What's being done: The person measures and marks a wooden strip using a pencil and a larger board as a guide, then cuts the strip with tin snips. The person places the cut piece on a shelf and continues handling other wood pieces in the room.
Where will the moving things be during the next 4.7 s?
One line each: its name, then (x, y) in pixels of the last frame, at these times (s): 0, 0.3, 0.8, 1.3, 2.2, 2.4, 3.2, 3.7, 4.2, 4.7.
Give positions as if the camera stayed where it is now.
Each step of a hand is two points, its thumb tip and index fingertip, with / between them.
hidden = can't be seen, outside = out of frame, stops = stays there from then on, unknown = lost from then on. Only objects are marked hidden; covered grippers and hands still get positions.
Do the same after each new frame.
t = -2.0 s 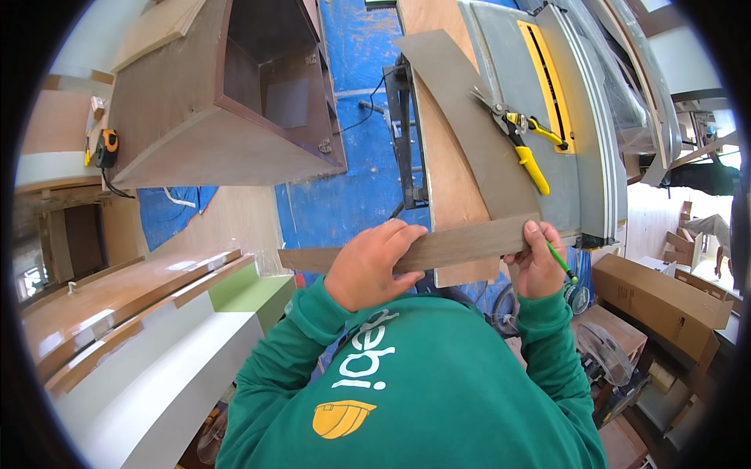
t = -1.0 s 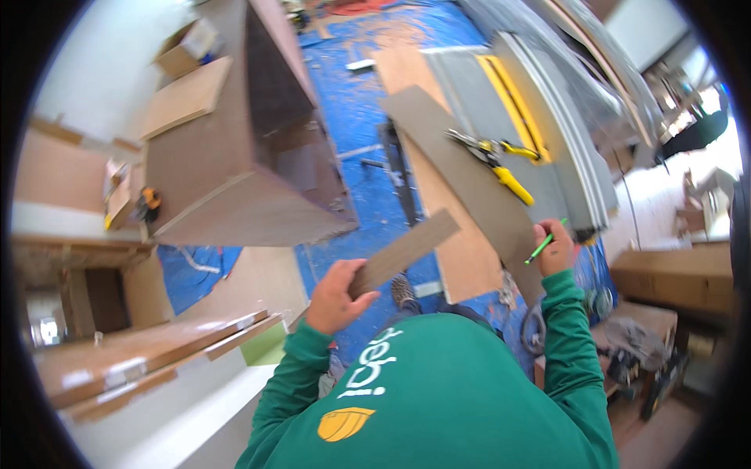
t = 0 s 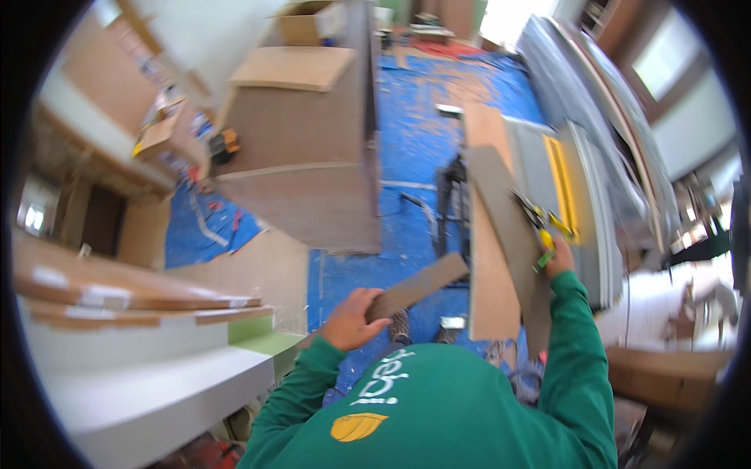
narrow brown wood-grain strip: (383, 306) (393, 306) (415, 299) (425, 284) (437, 282) (455, 277) (483, 267) (492, 278) (504, 281) (514, 289)
green pencil: (546, 259) (539, 228) (530, 212) (546, 325) (575, 319) (592, 307) (559, 344) hidden hidden hidden
yellow-handled tin snips: (541, 225) (549, 196) stops
wide gray-brown laminate sheet: (516, 240) (516, 240) (516, 240) (521, 247) (551, 245) (595, 228) (572, 230) stops
left hand: (386, 324)/(380, 294) (390, 327)/(386, 296) (408, 320)/(410, 287) (412, 307)/(416, 274) (424, 304)/(429, 272) (441, 297)/(450, 266) (471, 287)/(477, 257) (476, 301)/(483, 272) (485, 303)/(495, 275) (503, 309)/(508, 280)
right hand: (546, 245)/(553, 240) (543, 218)/(552, 216) (534, 204)/(550, 205) (534, 317)/(551, 323) (572, 307)/(577, 305) (593, 295)/(596, 297) (564, 329)/(559, 336) (516, 373)/(514, 376) (506, 377)/(506, 383) (500, 379)/(499, 387)

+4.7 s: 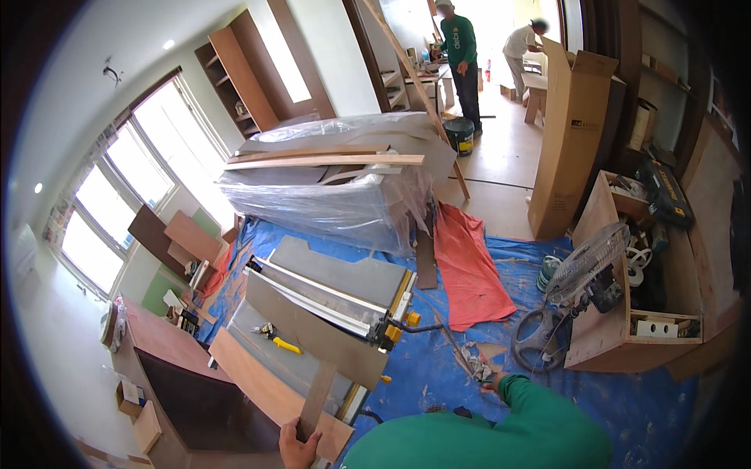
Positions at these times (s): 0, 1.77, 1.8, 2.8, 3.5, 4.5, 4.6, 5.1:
narrow brown wood-grain strip: (310, 416) outside outside outside outside outside (270, 468) (279, 428)
green pencil: hidden (300, 392) (282, 393) (154, 399) (135, 418) (293, 397) (322, 394) (394, 403)
short rectangular plywood board: (148, 428) (148, 428) (148, 428) (147, 431) (124, 445) (215, 402) (236, 395) (318, 400)
left hand: (319, 432)/(299, 418) outside outside outside outside outside outside/(261, 467) (291, 434)/(272, 418)
right hand: (484, 389)/(495, 389) (278, 402)/(280, 395) (263, 404)/(263, 395) (162, 414)/(151, 391) (137, 420)/(129, 415) (272, 393)/(290, 384) (298, 389)/(317, 383) (372, 399)/(382, 398)

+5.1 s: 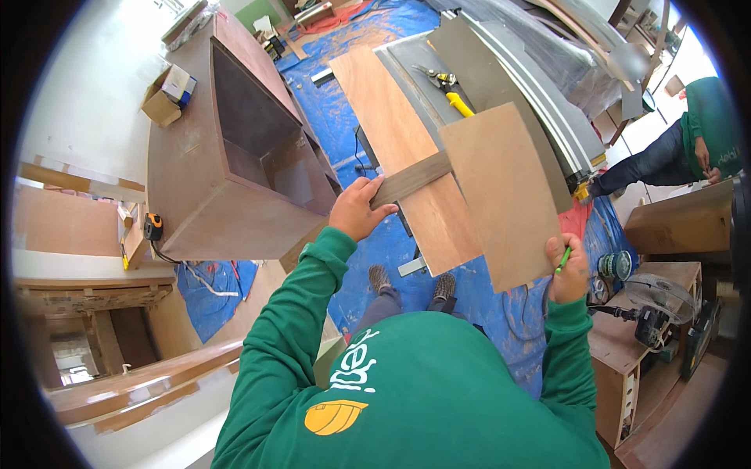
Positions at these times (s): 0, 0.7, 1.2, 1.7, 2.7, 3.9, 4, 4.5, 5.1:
narrow brown wood-grain strip: (383, 193) (378, 184) (379, 195) (369, 196) (378, 197) (486, 225) (496, 235) (519, 265) (522, 267)
green pencil: (564, 259) (559, 252) (579, 230) (590, 201) (598, 213) (645, 263) (645, 270) (645, 295) (644, 301)
short rectangular plywood board: (505, 196) (497, 170) (510, 139) (514, 111) (534, 126) (618, 157) (623, 165) (637, 208) (640, 215)
left hand: (395, 210)/(382, 177) (388, 203)/(373, 169) (388, 216)/(367, 181) (381, 216)/(358, 182) (392, 217)/(371, 182) (491, 254)/(486, 202) (499, 265)/(498, 213) (521, 291)/(526, 247) (524, 292)/(528, 250)
right hand: (551, 238)/(551, 243) (548, 230)/(546, 230) (567, 206)/(562, 202) (577, 178)/(568, 177) (585, 191)/(577, 186) (638, 240)/(632, 237) (639, 247)/(635, 244) (643, 272)/(638, 268) (642, 278)/(639, 273)

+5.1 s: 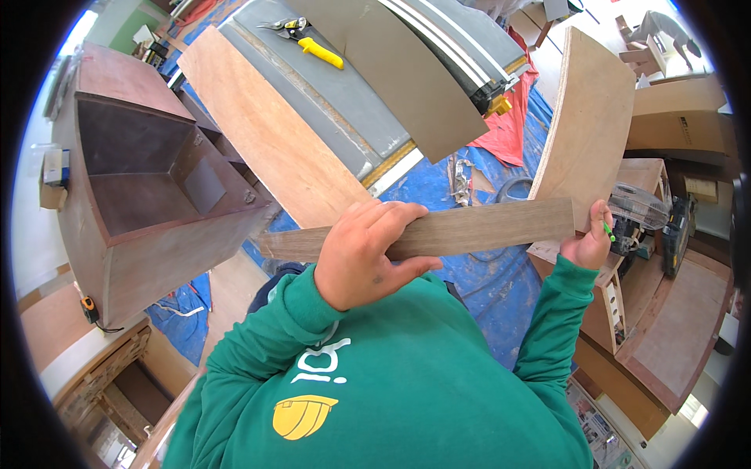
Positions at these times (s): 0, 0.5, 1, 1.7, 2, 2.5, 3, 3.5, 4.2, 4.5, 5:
narrow brown wood-grain strip: (422, 234) (411, 223) (375, 197) (275, 173) (275, 177) (263, 183) (268, 184) (271, 184) (275, 185) (271, 186) (268, 187)
green pencil: (608, 230) (607, 220) (606, 209) (467, 218) (428, 216) (396, 211) (385, 192) (363, 120) (366, 113) (360, 113) (354, 115)
short rectangular plywood board: (587, 129) (586, 120) (573, 111) (378, 149) (345, 161) (311, 173) stops
left hand: (433, 266)/(423, 213) (422, 254)/(409, 203) (384, 228)/(355, 181) (280, 190)/(268, 162) (278, 188)/(270, 163) (271, 186)/(251, 155) (289, 180)/(253, 156) (291, 193)/(265, 193) (326, 212)/(289, 208) (336, 214)/(289, 209) (330, 216)/(286, 210)
right hand: (601, 203)/(596, 195) (601, 194)/(594, 189) (596, 184)/(592, 178) (448, 195)/(447, 194) (403, 195)/(410, 198) (369, 193)/(378, 198) (371, 187)/(383, 173) (358, 126)/(340, 105) (365, 128)/(336, 106) (359, 130)/(332, 108) (349, 133)/(328, 110)

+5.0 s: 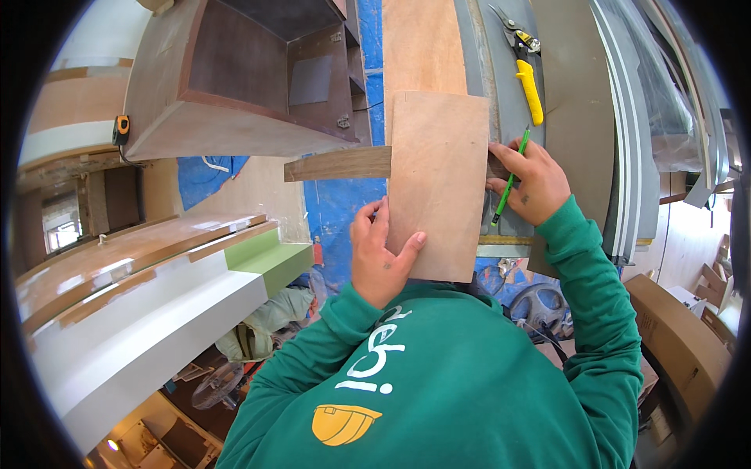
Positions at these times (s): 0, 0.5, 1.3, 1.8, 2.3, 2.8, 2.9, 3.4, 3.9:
narrow brown wood-grain strip: (386, 162) (386, 160) (420, 163) (420, 162) (429, 164) (434, 164) (434, 163) (437, 165) hidden
green pencil: (512, 175) (509, 177) (517, 182) (507, 182) (501, 181) (498, 180) (498, 180) (495, 181) hidden
short rectangular plywood board: (438, 185) (437, 186) (368, 178) (368, 177) (377, 175) (382, 172) (380, 171) (379, 169) (414, 127)
left hand: (420, 237)/(386, 197) (405, 197)/(402, 190) (327, 193)/(339, 188) (338, 194)/(339, 188) (355, 193)/(345, 180) (361, 193)/(348, 174) (362, 192)/(347, 172) (350, 190)/(341, 170) (315, 123)/(321, 93)
right hand: (494, 184)/(495, 148) (497, 186)/(495, 150) (503, 193)/(500, 150) (492, 193)/(483, 150) (495, 185)/(472, 155) (503, 184)/(467, 154) (502, 183)/(466, 154) (497, 182)/(467, 155) (493, 187)/(472, 169)

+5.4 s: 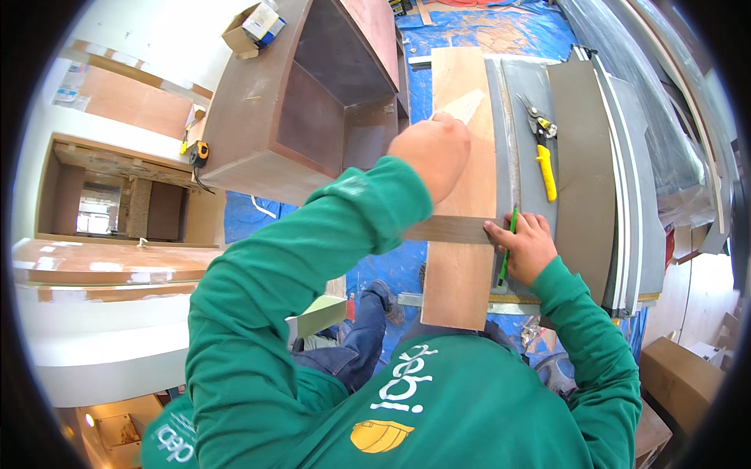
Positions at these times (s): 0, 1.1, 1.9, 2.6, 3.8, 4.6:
narrow brown wood-grain strip: (432, 229) (480, 231) (462, 232) (469, 234) (473, 237) (465, 237)
short rectangular plywood board: (460, 113) (448, 184) (422, 201) (428, 202) (429, 200) (424, 198)
left hand: (441, 157)/(442, 144) (422, 178)/(409, 193) (407, 217)/(394, 216) (425, 234)/(403, 210) (424, 242)/(398, 212) (415, 237)/(390, 207)
right hand: (509, 246)/(489, 224) (502, 248)/(486, 225) (516, 252)/(495, 228) (516, 248)/(496, 226) (515, 257)/(504, 218) (515, 257)/(503, 219)

